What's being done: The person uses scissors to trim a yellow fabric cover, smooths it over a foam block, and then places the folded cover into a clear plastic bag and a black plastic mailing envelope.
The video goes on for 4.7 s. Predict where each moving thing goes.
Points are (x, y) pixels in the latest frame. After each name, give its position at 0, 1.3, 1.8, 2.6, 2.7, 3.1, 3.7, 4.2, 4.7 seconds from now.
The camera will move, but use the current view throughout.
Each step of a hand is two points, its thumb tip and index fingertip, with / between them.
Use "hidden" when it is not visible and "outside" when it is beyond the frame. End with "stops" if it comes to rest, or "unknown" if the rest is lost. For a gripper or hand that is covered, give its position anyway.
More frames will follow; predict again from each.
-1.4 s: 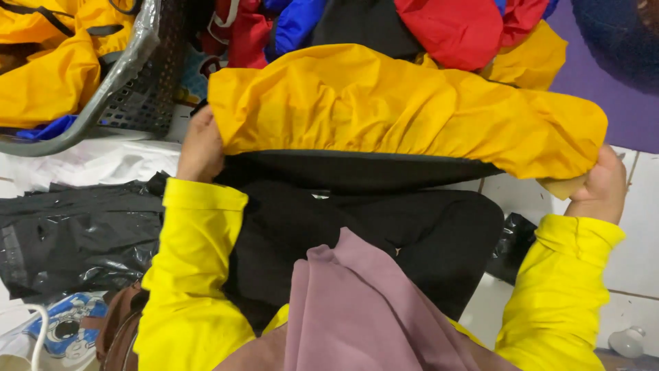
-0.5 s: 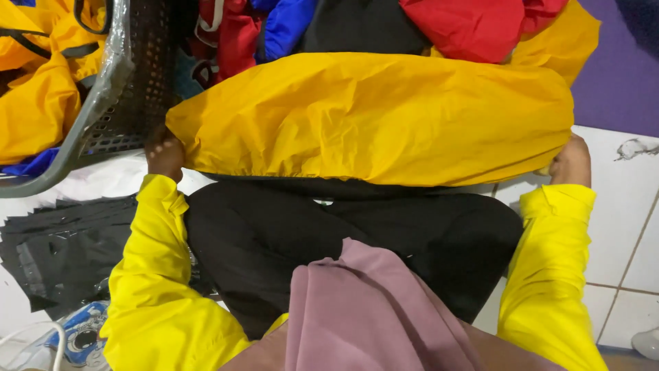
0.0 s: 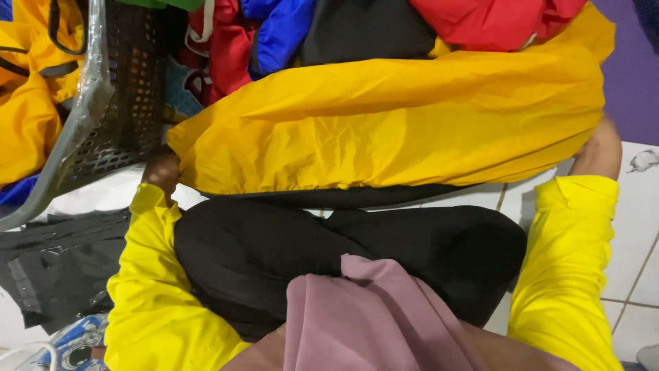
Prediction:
yellow fabric seat cover: (386, 126) (384, 146) (388, 146) (388, 139) (392, 136) (390, 137) (381, 133) (375, 140) (375, 141)
small yellow sponge: hidden (587, 189) hidden hidden hidden hidden (558, 212) (516, 215) (479, 129)
left hand: (178, 159)/(177, 154) (156, 158)/(161, 152) (366, 152)/(368, 98) (374, 166)/(384, 124) (373, 156)/(380, 111) (362, 147)/(369, 104) (384, 197)/(393, 148) (389, 199)/(392, 145) (389, 210)/(379, 134)
right hand: (541, 136)/(533, 141) (625, 143)/(617, 139) (555, 137)/(554, 125) (572, 68)/(580, 70) (574, 72)/(579, 83) (574, 80)/(565, 91) (471, 165)/(471, 153) (496, 213)/(527, 196) (487, 135)/(492, 133)

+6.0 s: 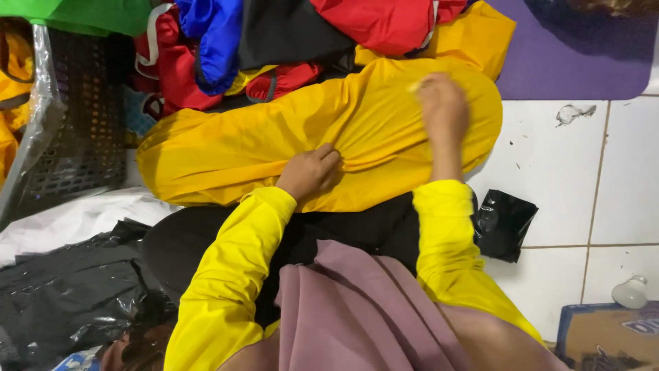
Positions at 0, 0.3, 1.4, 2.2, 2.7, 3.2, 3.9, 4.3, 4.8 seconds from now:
yellow fabric seat cover: (324, 136) (323, 139) (327, 144) (326, 142) (320, 144) (313, 138) (266, 156) (278, 149) (285, 143)
small yellow sponge: (417, 89) (495, 86) (504, 106) (527, 148) (443, 144) (245, 171) (422, 109) (211, 189) (276, 181)
left hand: (340, 166)/(334, 162) (329, 142)/(325, 111) (319, 133)/(305, 100) (346, 193)/(343, 131) (332, 190)/(332, 130) (184, 145)/(155, 129) (158, 158)/(117, 139) (179, 170)/(141, 139) (187, 175)/(139, 139)
right hand: (441, 92)/(434, 84) (489, 89)/(506, 76) (494, 109)/(504, 97) (517, 148)/(528, 144) (459, 154)/(456, 151) (268, 168)/(269, 156) (431, 100)/(439, 97) (239, 188)/(233, 179) (292, 179)/(296, 167)

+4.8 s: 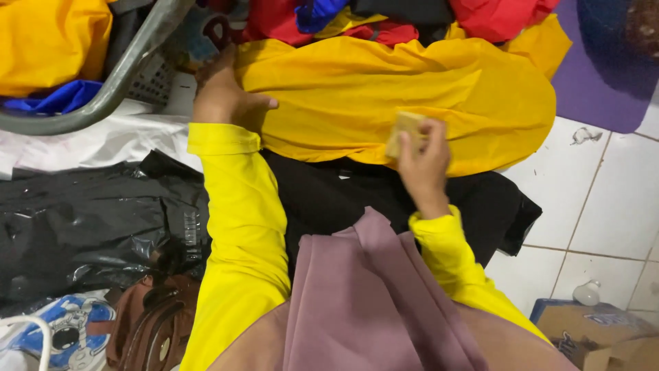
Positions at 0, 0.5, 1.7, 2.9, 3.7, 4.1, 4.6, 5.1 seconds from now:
yellow fabric seat cover: (391, 103) (392, 113) (401, 117) (386, 109) (404, 103) (392, 105) (399, 107) (457, 113)
small yellow sponge: (407, 134) (458, 116) (337, 145) (537, 124) (482, 105) (488, 106) (485, 99) (520, 113)
left hand: (274, 105)/(230, 49) (270, 119)/(237, 51) (256, 50)/(232, 49) (214, 58)/(200, 58) (239, 66)/(225, 73) (207, 57)/(195, 38) (207, 70)/(185, 89) (351, 95)/(336, 95)
right hand: (403, 138)/(418, 127) (462, 120)/(463, 123) (340, 153)/(329, 145) (528, 126)/(546, 113) (481, 107)/(496, 95) (489, 107)/(503, 97) (488, 102)/(502, 93) (512, 121)/(529, 109)

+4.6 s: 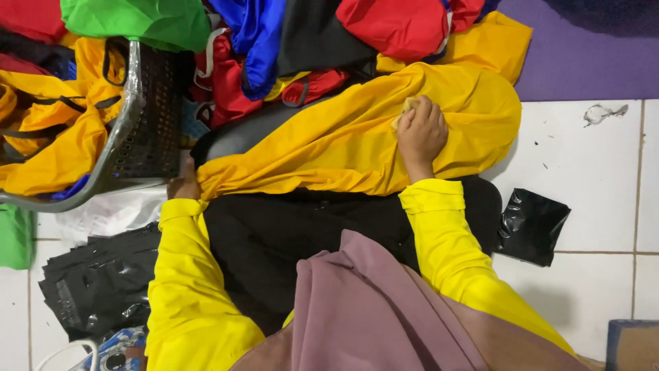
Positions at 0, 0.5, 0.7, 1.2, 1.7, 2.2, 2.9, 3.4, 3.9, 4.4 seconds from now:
yellow fabric seat cover: (371, 136) (375, 134) (374, 141) (377, 140) (430, 149) (375, 164) (355, 160) (328, 157) (340, 101) (319, 147)
small yellow sponge: (406, 111) (448, 111) (488, 141) (523, 135) (554, 129) (509, 149) (444, 178) (504, 128) (514, 145) (524, 163)
left hand: (191, 165)/(188, 181) (271, 153)/(261, 156) (273, 159)/(254, 136) (282, 161)/(284, 154) (341, 190)/(324, 199) (240, 151)/(240, 160) (262, 201)/(270, 188) (177, 158)/(185, 146) (182, 158)/(185, 148) (285, 207)/(291, 188)
right hand: (411, 113)/(418, 101) (445, 121)/(453, 104) (481, 148)/(488, 127) (497, 125)/(498, 121) (586, 107)/(585, 99) (549, 73)/(557, 64) (439, 181)/(442, 175) (511, 147)/(512, 109) (594, 87)/(582, 88) (514, 167)/(531, 138)

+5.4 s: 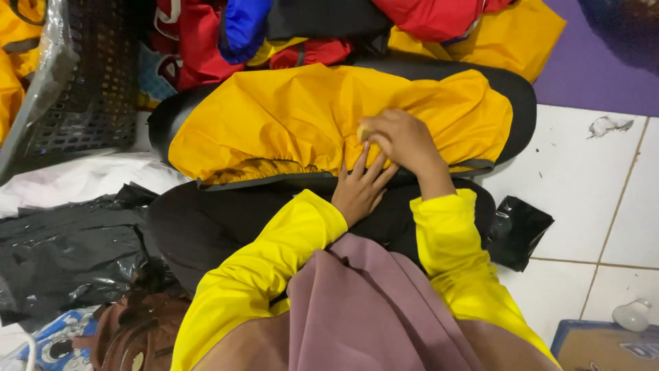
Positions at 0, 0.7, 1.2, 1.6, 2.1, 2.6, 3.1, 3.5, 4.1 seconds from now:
yellow fabric seat cover: (340, 122) (339, 125) (335, 109) (335, 109) (336, 111) (340, 109) (344, 107) (351, 103) (343, 103)
small yellow sponge: (366, 132) (526, 99) (364, 100) (347, 104) (319, 125) (279, 124) (230, 125) (215, 125) (276, 117)
left hand: (383, 185)/(399, 161) (381, 191)/(397, 162) (414, 326)/(435, 310) (390, 346)/(400, 335) (310, 181)/(311, 136) (314, 176)/(294, 140) (313, 173)/(300, 151) (316, 173)/(299, 142) (306, 173)/(298, 143)
right hand: (370, 137)/(367, 126) (525, 107)/(534, 96) (365, 111)/(368, 98) (341, 110)/(350, 97) (318, 136)/(317, 126) (284, 132)/(288, 124) (240, 129)/(237, 122) (219, 136)/(221, 124) (277, 127)/(283, 114)

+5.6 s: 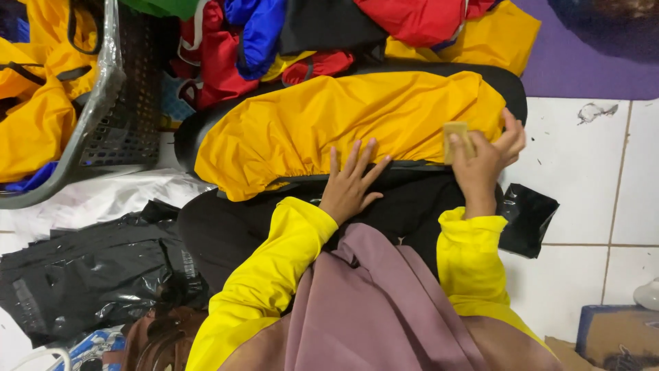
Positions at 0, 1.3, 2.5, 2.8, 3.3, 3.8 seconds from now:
yellow fabric seat cover: (350, 126) (358, 131) (327, 136) (322, 137) (324, 135) (338, 135)
small yellow sponge: (457, 141) (442, 161) (449, 88) (383, 102) (401, 123) (401, 122)
left hand: (380, 195)/(390, 156) (409, 167)/(410, 137) (387, 177)/(396, 154) (387, 175)/(397, 154) (374, 190)/(385, 159) (258, 171)/(244, 185)
right hand: (452, 133)/(466, 142) (433, 161)/(449, 163) (440, 85)/(454, 82) (388, 110)/(390, 101) (394, 119)/(408, 120) (389, 130)/(409, 121)

